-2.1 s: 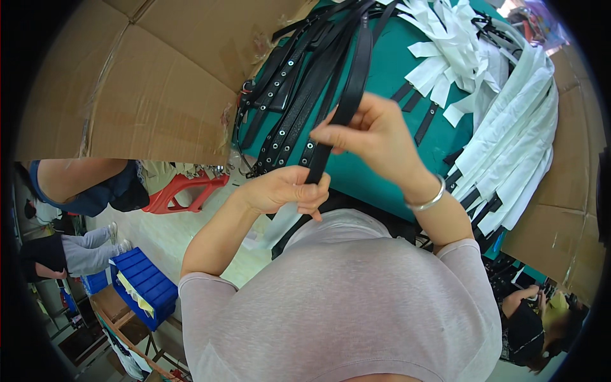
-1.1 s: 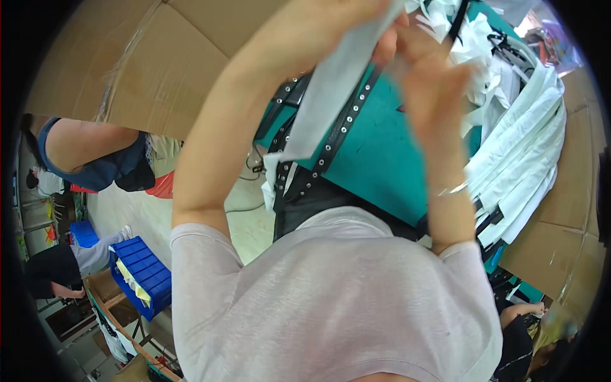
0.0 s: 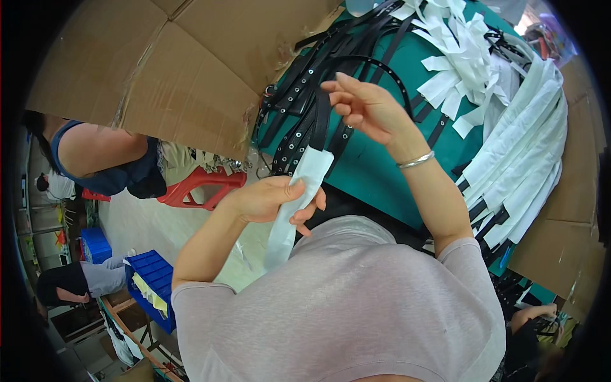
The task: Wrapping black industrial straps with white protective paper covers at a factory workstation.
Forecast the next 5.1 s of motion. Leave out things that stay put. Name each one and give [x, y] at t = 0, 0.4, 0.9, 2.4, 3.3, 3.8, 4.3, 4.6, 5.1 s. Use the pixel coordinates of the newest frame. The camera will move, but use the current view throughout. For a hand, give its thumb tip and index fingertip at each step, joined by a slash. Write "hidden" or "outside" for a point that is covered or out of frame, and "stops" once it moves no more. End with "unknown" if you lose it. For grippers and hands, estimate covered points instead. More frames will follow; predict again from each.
black strap with eyelets: [322, 119] [333, 116] [358, 99] [348, 106] [380, 82] [379, 75] [367, 99] [377, 90] [536, 29]
white paper sleeve: [294, 205] [296, 206] [301, 188] [251, 188] [316, 170] [313, 161] [315, 164] [322, 160] [407, 114]
left hand: [300, 181]/[318, 207] [291, 166]/[317, 191] [307, 152]/[326, 172] [322, 126]/[315, 157] [326, 133]/[352, 165] [333, 109]/[358, 141] [337, 118]/[354, 144] [350, 112]/[369, 138] [461, 34]/[452, 41]
right hand: [341, 79]/[327, 86] [332, 92]/[340, 92] [333, 117]/[331, 110] [412, 110]/[350, 90] [397, 60]/[387, 41] [411, 20]/[396, 9] [389, 56]/[374, 52] [399, 55]/[391, 57] [414, 117]/[412, 102]

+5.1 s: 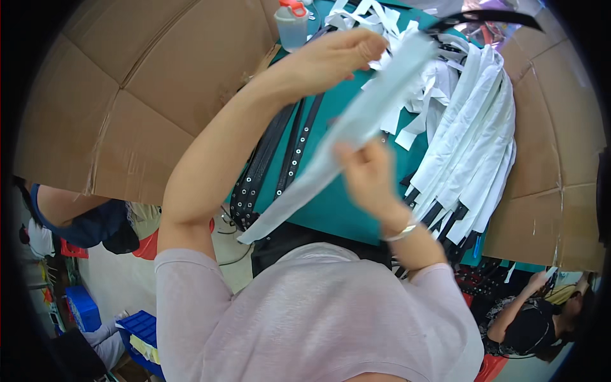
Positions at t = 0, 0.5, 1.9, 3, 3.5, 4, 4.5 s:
black strap with eyelets: [458, 19] [395, 165] stops
white paper sleeve: [344, 138] [459, 132] stops
black strap with eyelets: hidden [311, 96] [311, 96] [374, 156] [384, 141] [375, 147] [352, 138]
white paper sleeve: hidden hidden [186, 324] [287, 221] [294, 227] [287, 222] [301, 227]
left hand: [371, 55]/[368, 61] [342, 128]/[333, 114] [109, 354]/[106, 349] [300, 220]/[297, 214] [298, 214]/[299, 209] [299, 219]/[298, 211] [302, 218]/[291, 202]
right hand: [343, 143]/[340, 129] [407, 73]/[406, 57] [272, 233]/[270, 236] [333, 193]/[338, 188] [337, 184]/[337, 177] [323, 196]/[323, 188] [322, 195]/[320, 185]

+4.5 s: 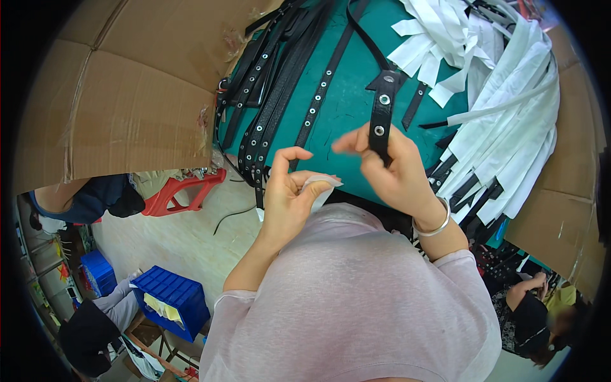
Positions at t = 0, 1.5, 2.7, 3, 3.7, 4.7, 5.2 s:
black strap with eyelets: [385, 86] [406, 88] [381, 84] [377, 76] [343, 73] [310, 96] [289, 86]
white paper sleeve: [321, 191] [324, 189] [320, 180] [295, 191] [291, 207] [273, 204] [280, 191]
left hand: [324, 180]/[310, 160] [328, 190]/[321, 172] [324, 164]/[322, 157] [309, 206]/[316, 192] [305, 197]/[302, 209] [281, 203]/[280, 212] [281, 184]/[281, 191]
right hand: [351, 157]/[350, 144] [415, 113]/[374, 163] [338, 147]/[322, 146] [336, 148]/[327, 143] [334, 110]/[334, 115] [300, 117]/[295, 115] [332, 119]/[344, 120]

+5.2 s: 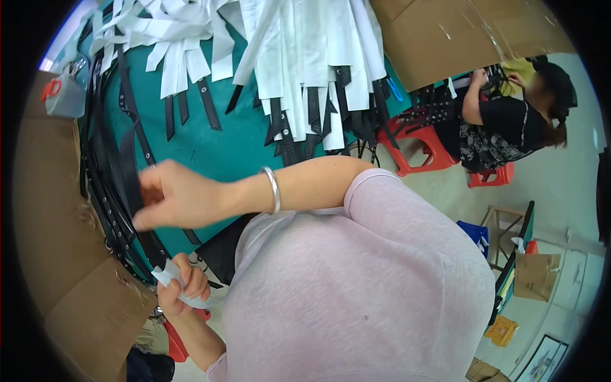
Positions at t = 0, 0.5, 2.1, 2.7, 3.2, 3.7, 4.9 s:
black strap with eyelets: [134, 196] [146, 181] hidden [142, 223] [157, 257] [121, 256] [118, 221]
white paper sleeve: [177, 285] [198, 254] [155, 216] [220, 247] [226, 286] [193, 229] [205, 253]
left hand: [167, 284]/[181, 281] [186, 280]/[186, 262] [170, 333]/[150, 315] [190, 270]/[219, 266] [184, 318]/[208, 302] [166, 287]/[174, 273] [168, 280]/[178, 275]
right hand: [134, 222]/[145, 208] [131, 218]/[125, 203] [76, 156]/[61, 126] [151, 211]/[150, 211] [168, 280]/[158, 277] [136, 273]/[128, 271] [138, 260]/[123, 252]

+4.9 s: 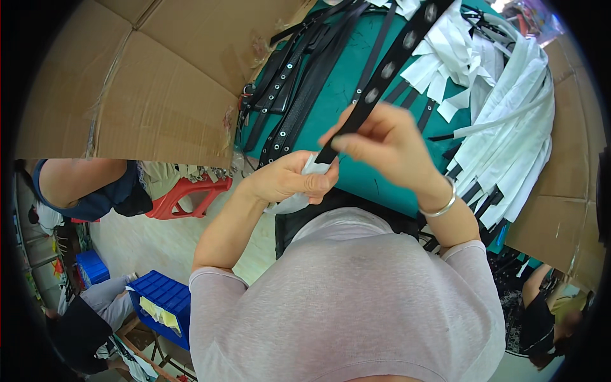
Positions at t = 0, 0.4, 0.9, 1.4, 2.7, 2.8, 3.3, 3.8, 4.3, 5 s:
black strap with eyelets: [361, 110] [371, 128] [394, 108] hidden [377, 173] stops
white paper sleeve: [301, 191] [306, 195] [325, 185] [465, 113] [470, 100] stops
black strap with eyelets: [375, 53] [375, 53] [375, 53] [375, 53] [375, 53] [375, 53] [375, 53] [375, 53] [364, 74] [410, 98]
white paper sleeve: hidden hidden hidden hidden [387, 79] [348, 131] [316, 198] [290, 206] [298, 186] [326, 173]
left hand: [328, 183]/[322, 188] [338, 186]/[329, 189] [366, 156]/[371, 134] [373, 179]/[373, 165] [390, 33]/[410, 57] [387, 48]/[394, 53] [275, 198]/[277, 168] [304, 176]/[292, 164] [305, 167]/[306, 164] [337, 170]/[332, 163]
right hand: [339, 146]/[333, 126] [403, 75]/[395, 74] [368, 144]/[358, 127] unknown

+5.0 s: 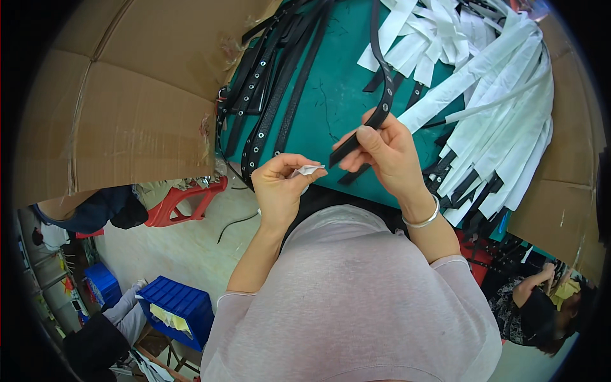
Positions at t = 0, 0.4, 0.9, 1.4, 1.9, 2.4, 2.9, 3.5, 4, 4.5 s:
black strap with eyelets: [385, 86] [377, 81] [353, 73] [332, 88] [353, 117] [383, 103] [395, 83] [400, 94] [483, 55] [488, 21]
white paper sleeve: [305, 173] [319, 184] [306, 190] [284, 196] [289, 187] [308, 168] [308, 164] [305, 174] [352, 155] [368, 112]
left hand: [317, 169]/[311, 162] [323, 173]/[321, 160] [313, 153]/[317, 154] [293, 163]/[297, 168] [302, 153]/[306, 158] [313, 172]/[323, 177] [314, 148]/[334, 163] [303, 161]/[320, 172] [383, 111]/[407, 148] [434, 41]/[448, 73]
right hand: [358, 126]/[358, 126] [337, 145]/[343, 138] [319, 151]/[311, 155] [319, 114]/[310, 119] [356, 89]/[338, 87] [347, 124]/[333, 113] [387, 79]/[370, 77] [476, 27]/[448, 24] unknown

